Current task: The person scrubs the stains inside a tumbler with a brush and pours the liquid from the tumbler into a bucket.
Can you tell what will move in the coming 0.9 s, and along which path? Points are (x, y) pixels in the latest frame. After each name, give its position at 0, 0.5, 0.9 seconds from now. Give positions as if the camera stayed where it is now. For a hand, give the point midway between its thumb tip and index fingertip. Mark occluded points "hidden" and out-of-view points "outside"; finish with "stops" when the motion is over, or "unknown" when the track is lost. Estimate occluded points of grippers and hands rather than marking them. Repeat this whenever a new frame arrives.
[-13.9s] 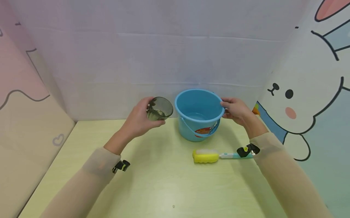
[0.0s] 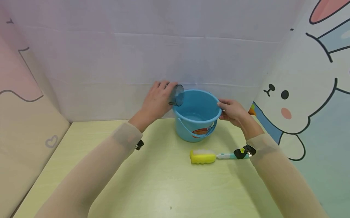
dark translucent glass tumbler: (176, 95) (173, 96) (168, 102)
left hand: (173, 94) (171, 97) (167, 102)

